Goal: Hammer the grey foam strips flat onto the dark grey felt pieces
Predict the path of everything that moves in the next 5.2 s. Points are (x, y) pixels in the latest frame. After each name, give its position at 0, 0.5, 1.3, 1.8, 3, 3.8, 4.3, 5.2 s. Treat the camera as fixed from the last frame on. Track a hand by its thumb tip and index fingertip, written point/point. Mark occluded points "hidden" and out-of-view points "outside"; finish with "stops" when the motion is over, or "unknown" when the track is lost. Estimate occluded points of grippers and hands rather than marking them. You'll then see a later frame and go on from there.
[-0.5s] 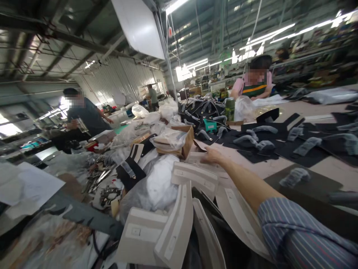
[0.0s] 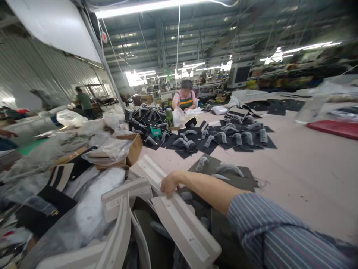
dark grey panel with wrapped handle: (187, 228) (187, 228) (187, 228) outside outside outside hidden hidden
dark grey panel with wrapped handle: hidden (253, 246) (264, 259) outside stops
dark grey panel with wrapped handle: (150, 172) (225, 191) (222, 200) stops
right hand: (162, 190)/(164, 187) (214, 173)/(215, 169) outside/(292, 266) outside unknown

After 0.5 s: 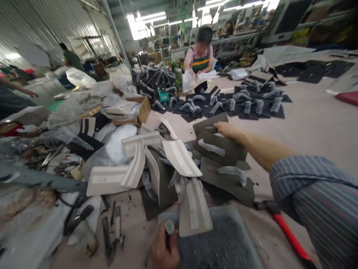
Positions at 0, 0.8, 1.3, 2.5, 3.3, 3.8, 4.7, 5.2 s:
red and black claw hammer: (288, 233) (288, 233) (288, 233) (288, 233) (288, 233) (288, 233) outside hidden
metal hole punch: (169, 232) (171, 234) (171, 233) (185, 234) (197, 230) (204, 236) (203, 235) (204, 239)
dark grey panel with wrapped handle: (194, 208) (194, 208) (208, 221) outside outside outside stops
dark grey panel with wrapped handle: (228, 178) (232, 181) (232, 185) stops
left hand: (172, 231)/(171, 221) (175, 236)/(172, 225) (174, 237)/(172, 226) (196, 242)/(190, 230) (206, 235)/(201, 226) (206, 242)/(210, 236) (206, 243)/(209, 238) (207, 246)/(211, 239)
right hand: (212, 132)/(214, 129) (247, 188)/(245, 176) (225, 239)/(221, 240) outside/(209, 250) outside/(209, 263) outside/(225, 268) outside outside

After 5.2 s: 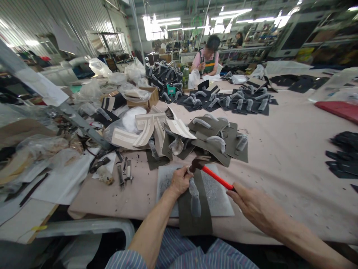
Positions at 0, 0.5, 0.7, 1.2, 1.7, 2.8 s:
red and black claw hammer: (232, 189) (238, 208) (238, 208) (238, 208) (238, 208) (251, 186)
metal hole punch: (190, 173) (191, 174) (189, 171) (167, 155) (188, 168) (193, 172)
dark grey panel with wrapped handle: (195, 202) (195, 202) (195, 207) (201, 197) (200, 201) (205, 204)
left hand: (191, 176)/(194, 173) (193, 178)/(193, 176) (192, 174)/(190, 172) (174, 156)/(170, 153) (194, 168)/(191, 166) (194, 174)/(197, 171)

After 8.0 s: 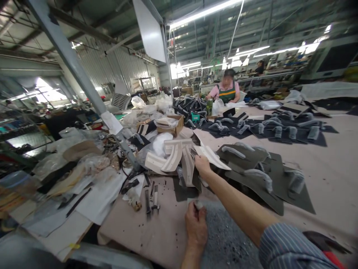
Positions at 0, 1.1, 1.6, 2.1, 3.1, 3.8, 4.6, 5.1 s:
red and black claw hammer: (333, 258) (333, 258) (333, 258) (333, 258) outside outside (307, 244) (300, 243)
metal hole punch: (198, 207) (196, 203) (217, 194) (219, 199) (219, 201) (220, 201) (227, 207) (227, 210)
dark grey panel with wrapped handle: (211, 157) (245, 213) (239, 254) stops
left hand: (202, 207)/(202, 208) (203, 206)/(199, 204) (226, 198)/(219, 193) (225, 201)/(220, 196) (225, 205)/(221, 199) (225, 204)/(221, 198) (229, 212)/(232, 210) (230, 213)/(232, 208)
right hand: (190, 154)/(191, 158) (275, 246)/(266, 245) outside outside outside outside (286, 237)/(298, 251) (281, 242)/(295, 256)

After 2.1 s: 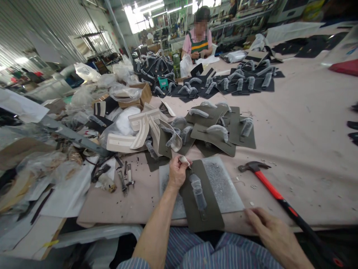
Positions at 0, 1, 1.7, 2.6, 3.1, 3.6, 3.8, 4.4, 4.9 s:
red and black claw hammer: (278, 197) (274, 207) (270, 206) (230, 178) (233, 178) (261, 192) (271, 198) stops
metal hole punch: (183, 161) (184, 162) (185, 162) (190, 165) (190, 167) (191, 165) (191, 165) (160, 159) (187, 161)
dark grey panel with wrapped handle: (200, 196) (200, 196) (200, 196) (200, 196) (200, 196) (200, 196) (200, 196) (192, 183) (208, 197)
left hand: (188, 161)/(184, 158) (189, 164)/(186, 160) (188, 163)/(186, 159) (192, 169)/(194, 166) (193, 169)/(194, 164) (193, 169)/(192, 159) (192, 169)/(194, 160) (169, 160)/(164, 156) (193, 163)/(190, 159)
right hand: (244, 210)/(246, 218) (263, 198)/(265, 202) (254, 198)/(260, 202) (226, 176)/(234, 183) (224, 180)/(233, 186) unknown

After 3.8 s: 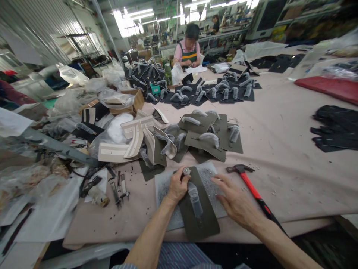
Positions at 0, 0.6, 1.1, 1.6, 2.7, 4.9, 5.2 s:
red and black claw hammer: (258, 198) (258, 198) (258, 198) (261, 200) (266, 164) hidden (262, 203)
metal hole punch: (186, 173) (158, 170) (183, 169) (185, 169) (192, 173) (171, 183) (171, 178)
dark grey panel with wrapped handle: (197, 203) (188, 192) (204, 204) (205, 203) (205, 203) hidden hidden
left hand: (188, 176)/(189, 168) (167, 170)/(161, 166) (188, 171)/(185, 167) (189, 171)/(188, 168) (194, 176)/(195, 174) (176, 184)/(176, 184) (174, 179)/(173, 178)
right hand: (223, 194)/(213, 183) (200, 187)/(197, 181) (195, 192)/(197, 190) (247, 189)/(251, 186) (237, 177)/(237, 183) (177, 205)/(174, 200) (208, 154)/(207, 151)

